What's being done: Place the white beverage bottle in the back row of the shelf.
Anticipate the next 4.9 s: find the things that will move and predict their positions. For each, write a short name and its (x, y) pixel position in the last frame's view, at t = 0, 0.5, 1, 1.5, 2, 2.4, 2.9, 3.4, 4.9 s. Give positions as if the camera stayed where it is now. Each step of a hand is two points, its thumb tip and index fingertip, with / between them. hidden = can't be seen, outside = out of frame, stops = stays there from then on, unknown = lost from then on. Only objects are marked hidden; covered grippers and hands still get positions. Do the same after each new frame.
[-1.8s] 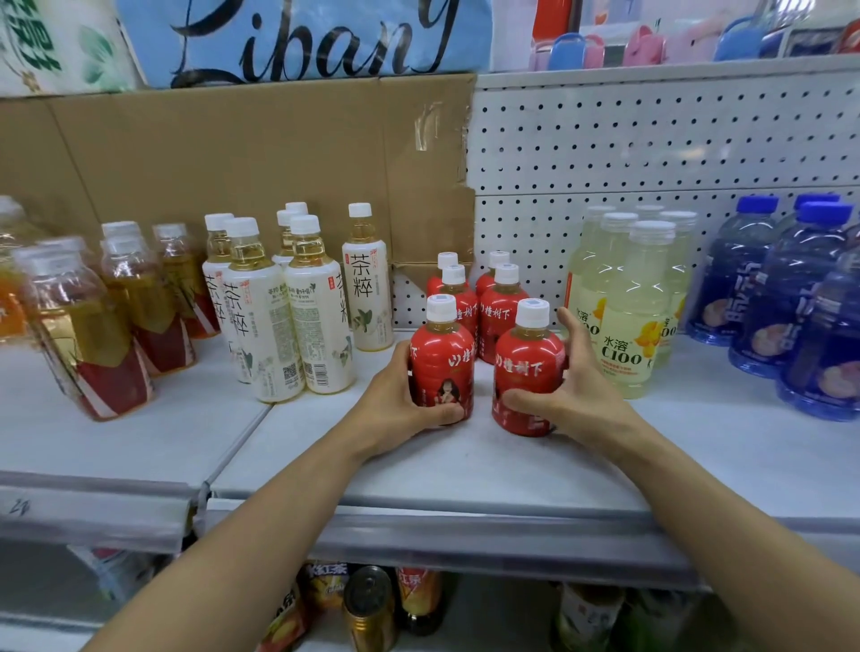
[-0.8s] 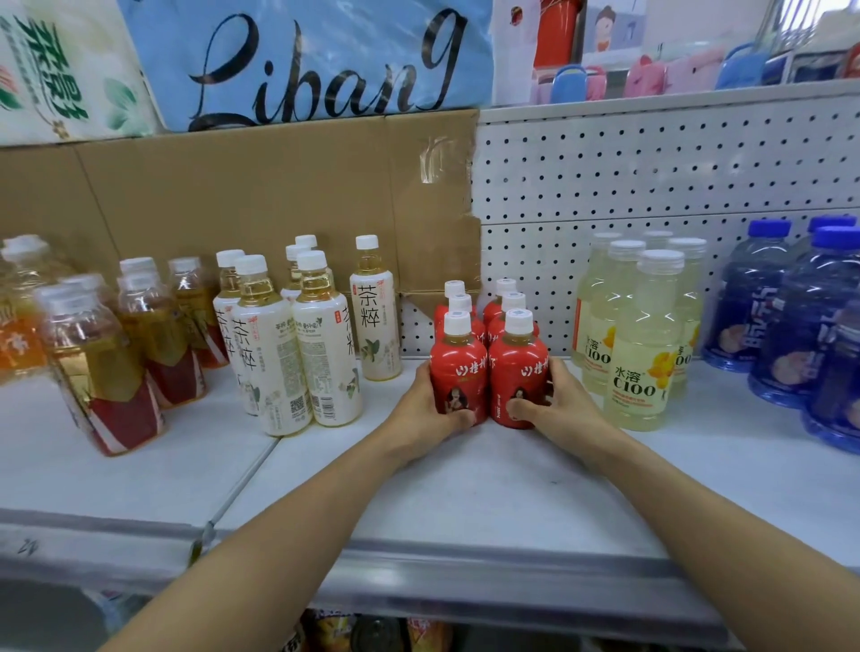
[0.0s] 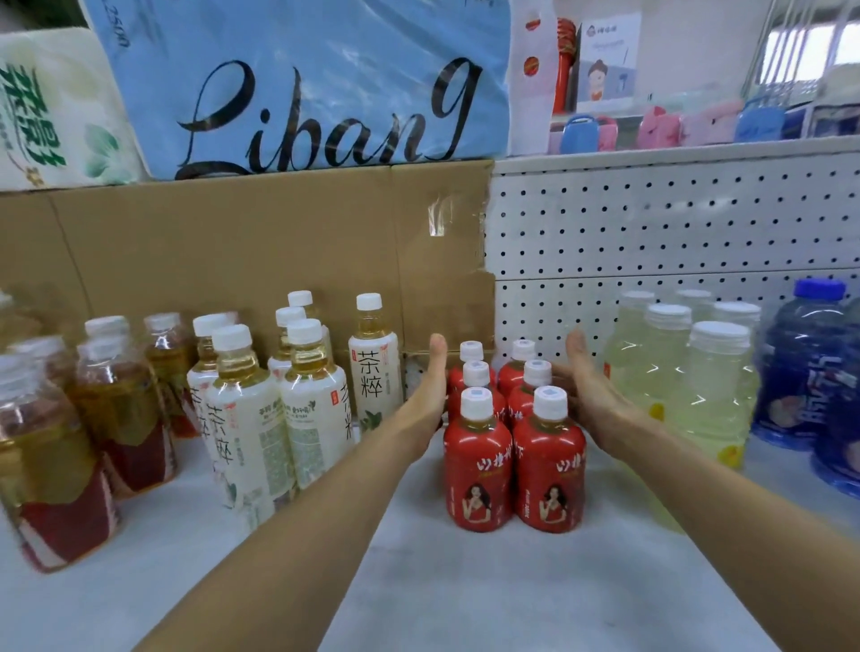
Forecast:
pale C100 drink bottle: hidden hidden hidden outside outside outside outside (19, 340) (543, 542)
left hand: (439, 334)/(475, 374) (426, 443)/(425, 417) (243, 476)/(223, 425) (221, 459)/(209, 396) (204, 351)/(227, 351) (195, 320)/(199, 290) (123, 332)/(109, 338) (151, 331)/(177, 311) (591, 582)/(562, 453)
right hand: (572, 325)/(529, 369) (569, 368)/(567, 346) (316, 439)/(346, 384) (240, 452)/(316, 388) (267, 375)/(317, 351) (259, 318)/(305, 297) (219, 302)/(260, 273) (124, 331)/(162, 296) (544, 429)/(543, 391)

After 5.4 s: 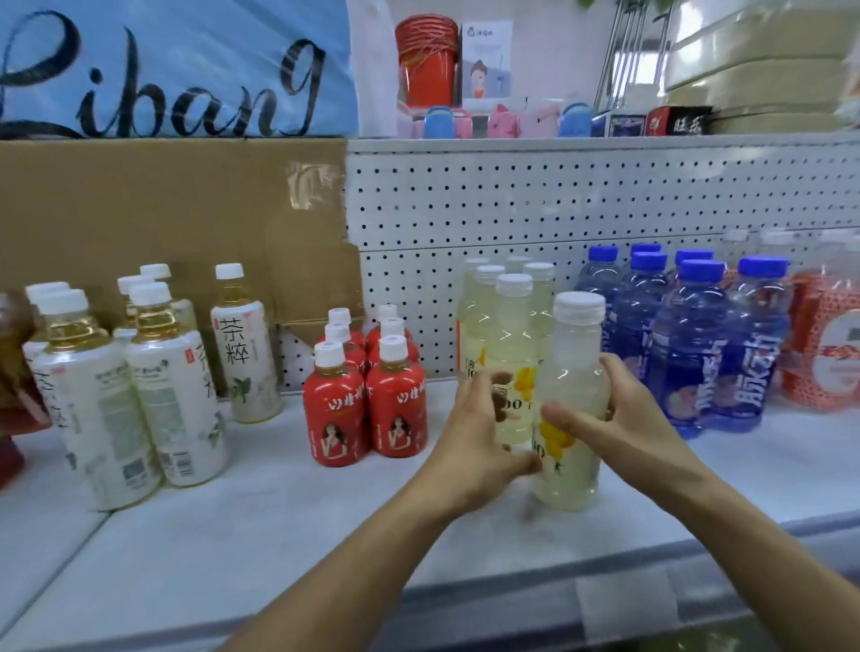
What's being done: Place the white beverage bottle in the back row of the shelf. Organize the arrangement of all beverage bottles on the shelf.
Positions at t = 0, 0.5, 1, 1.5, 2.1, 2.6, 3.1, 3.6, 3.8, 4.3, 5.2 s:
pale C100 drink bottle: (571, 403) (566, 368) (554, 355) (552, 353) (543, 360) stops
pale C100 drink bottle: (512, 360) (509, 357) (504, 354) (503, 354) (446, 363) hidden hidden hidden hidden hidden hidden
white-label tea bottle: (91, 406) (91, 406) (91, 406) (91, 406) (91, 406) (129, 408) (110, 447) (115, 460) stops
white-label tea bottle: (175, 390) (175, 390) (175, 390) (175, 390) (175, 390) (195, 390) (186, 416) (196, 429) stops
white-label tea bottle: (43, 343) (43, 343) (43, 343) (43, 343) (43, 343) (43, 343) (43, 343) (43, 343) (43, 343) (43, 343) (83, 335)
white-label tea bottle: (130, 320) (130, 320) (130, 320) (130, 320) (130, 320) (130, 320) (130, 320) (130, 320) (130, 320) (130, 320) (190, 334)
white-label tea bottle: (175, 316) (175, 316) (175, 316) (175, 316) (175, 316) (175, 316) (175, 316) (175, 316) (158, 312) (168, 314) (12, 294)
white-label tea bottle: (243, 347) (243, 347) (243, 347) (243, 347) (243, 347) (243, 347) (243, 347) (243, 347) (236, 341) (224, 322) (184, 291)
left hand: (542, 460)/(516, 372) (533, 407)/(488, 355) (523, 404)/(491, 351) (529, 405)/(493, 348) (177, 428)/(136, 368) (65, 389)/(37, 311) (5, 433)/(21, 320) (76, 220)/(95, 208) (160, 270)/(171, 250) (174, 277)/(183, 261) (98, 291)/(114, 282)
right hand: (540, 410)/(561, 367) (552, 420)/(579, 375) (537, 402)/(553, 365) (540, 411)/(561, 356) (250, 438)/(262, 370) (89, 385)/(149, 342) (50, 416)/(102, 367) (191, 256)/(219, 234) (207, 280)/(224, 281) (197, 276)/(209, 268) (164, 293)/(184, 281)

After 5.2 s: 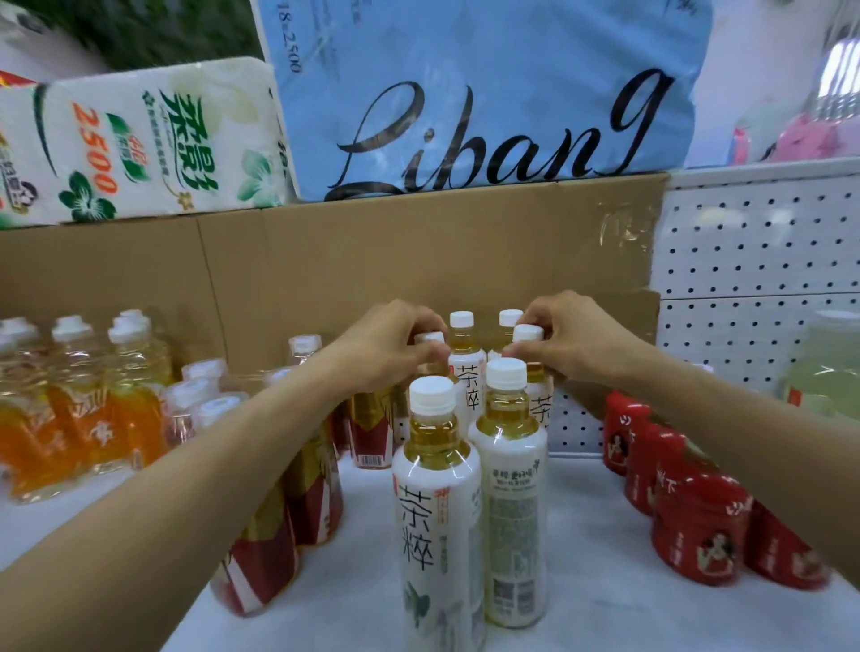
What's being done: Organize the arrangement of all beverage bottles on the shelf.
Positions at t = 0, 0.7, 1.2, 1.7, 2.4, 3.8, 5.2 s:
white-label tea bottle: (438, 527) (438, 527) (438, 526) (429, 477) (450, 458) (467, 438) (480, 441)
white-label tea bottle: (509, 497) (509, 497) (509, 497) (540, 487) (535, 468) (526, 464) (466, 473)
white-label tea bottle: (429, 390) (461, 387) (462, 398) stops
white-label tea bottle: (532, 397) (525, 389) (514, 377) stops
gold and red energy drink bottle: (249, 538) (249, 538) (249, 538) (249, 538) (249, 538) (249, 538) (207, 494)
left hand: (451, 346)/(453, 336) (474, 336)/(473, 314) (430, 409)/(475, 397) (476, 547)/(426, 448) (477, 569)/(448, 480) (503, 536)/(448, 463) (136, 530)/(113, 390)
right hand: (503, 349)/(514, 336) (493, 339)/(515, 327) (488, 450)/(480, 396) (501, 561)/(516, 466) (515, 576)/(532, 492) (479, 549)/(530, 487) (151, 536)/(224, 418)

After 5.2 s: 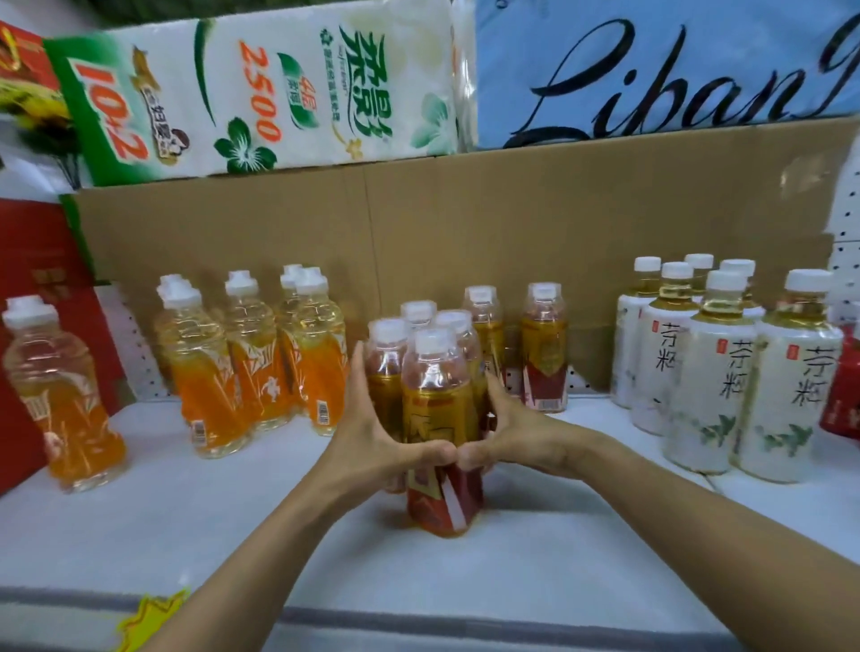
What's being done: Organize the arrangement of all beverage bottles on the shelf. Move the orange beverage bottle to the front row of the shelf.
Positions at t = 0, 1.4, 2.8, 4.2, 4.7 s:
gold and red energy drink bottle: (441, 433) (347, 458) (370, 427) (464, 385) (488, 372)
gold and red energy drink bottle: (464, 363) (464, 363) (410, 396) (557, 377) (550, 370)
gold and red energy drink bottle: (544, 348) (543, 352) (534, 304) stops
left hand: (463, 453)/(367, 330) (504, 397)/(462, 365) (381, 479)/(315, 423) (498, 447)/(454, 402) (524, 435)/(474, 386)
right hand: (447, 464)/(458, 358) (531, 380)/(560, 348) (409, 432)/(430, 366) (526, 425)/(561, 379) (535, 425)/(563, 374)

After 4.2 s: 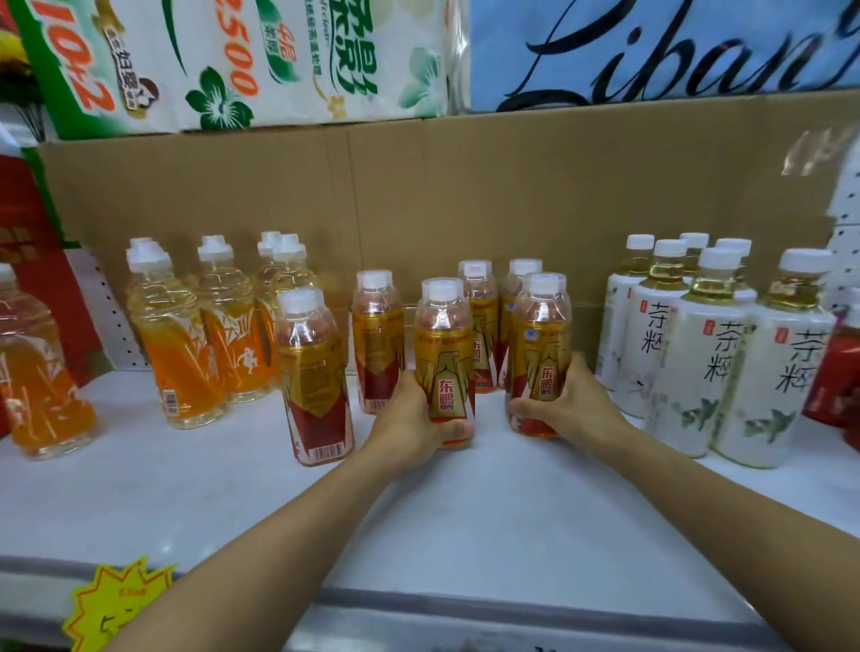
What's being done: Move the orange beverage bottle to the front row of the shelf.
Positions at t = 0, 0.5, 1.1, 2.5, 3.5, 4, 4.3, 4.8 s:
gold and red energy drink bottle: (445, 363) (471, 350) stops
gold and red energy drink bottle: (539, 356) (532, 350) (533, 311) stops
gold and red energy drink bottle: (313, 378) (313, 378) (316, 378) (446, 396) (481, 381) stops
gold and red energy drink bottle: (378, 341) (378, 341) (375, 343) (540, 397) (551, 385) stops
orange sports drink bottle: (293, 289) (293, 289) (293, 289) (293, 289) (293, 289) (296, 324) (351, 316) (343, 311)
orange sports drink bottle: (270, 289) (270, 289) (270, 289) (270, 289) (270, 289) (240, 302) (265, 304) (263, 302)
left hand: (475, 426)/(432, 379) (503, 415)/(455, 364) (336, 426)/(280, 359) (467, 451)/(433, 399) (330, 428)/(303, 370) (287, 351)/(262, 325) (311, 356)/(275, 333) (317, 348)/(296, 331)
right hand: (504, 404)/(543, 359) (514, 405)/(546, 355) (342, 376)/(405, 315) (519, 446)/(539, 390) (351, 408)/(349, 351) (276, 368)/(320, 334) (330, 359)/(384, 329) (333, 354)/(380, 324)

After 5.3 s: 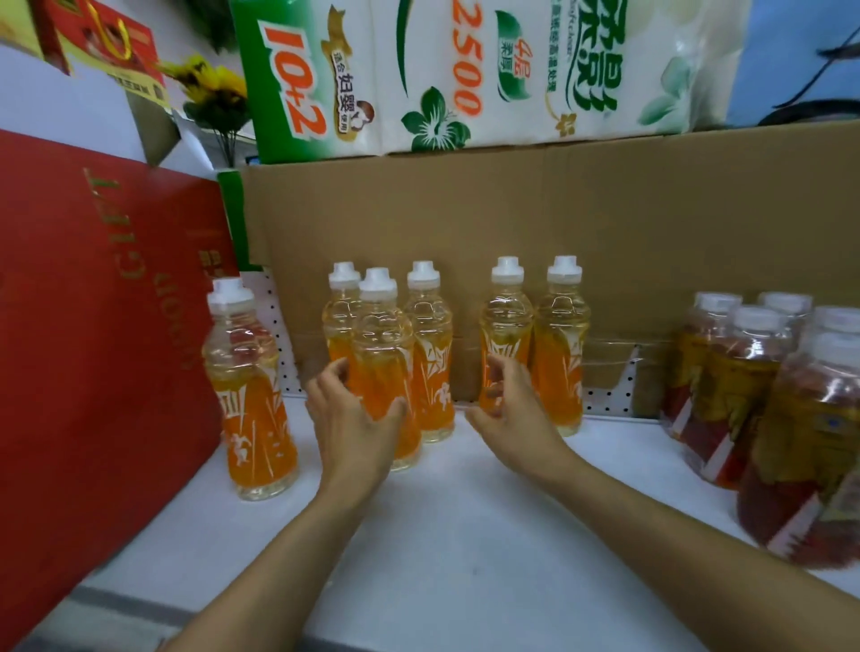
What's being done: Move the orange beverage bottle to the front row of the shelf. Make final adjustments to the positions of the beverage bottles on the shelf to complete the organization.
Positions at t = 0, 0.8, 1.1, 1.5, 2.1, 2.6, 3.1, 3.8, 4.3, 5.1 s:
orange sports drink bottle: (429, 352) (492, 385) (573, 386) (576, 375) (576, 363) stops
orange sports drink bottle: (384, 370) (407, 388) (438, 381) (499, 375) (506, 367) stops
orange sports drink bottle: (343, 325) (343, 325) (343, 325) (343, 325) (343, 325) (343, 325) (347, 356) (537, 448) (606, 410) (593, 396)
orange sports drink bottle: (249, 391) (249, 391) (249, 391) (249, 391) (249, 391) (249, 391) (262, 387) (419, 411) (514, 404) (508, 391)
left hand: (406, 395)/(349, 358) (412, 443)/(402, 391) (486, 446)/(423, 391) (528, 432)/(487, 383) (497, 439)/(470, 384) (286, 420)/(194, 367) (288, 443)/(250, 402) (444, 507)/(417, 453) (568, 496)/(508, 431) (553, 476)/(517, 389)
right hand: (461, 402)/(485, 348) (451, 451)/(488, 382) (535, 447)/(571, 390) (550, 432)/(581, 387) (553, 391)/(600, 336) (354, 417)/(385, 366) (324, 388)/(372, 357) (530, 524)/(517, 450) (588, 458)/(598, 416) (550, 456)/(583, 382)

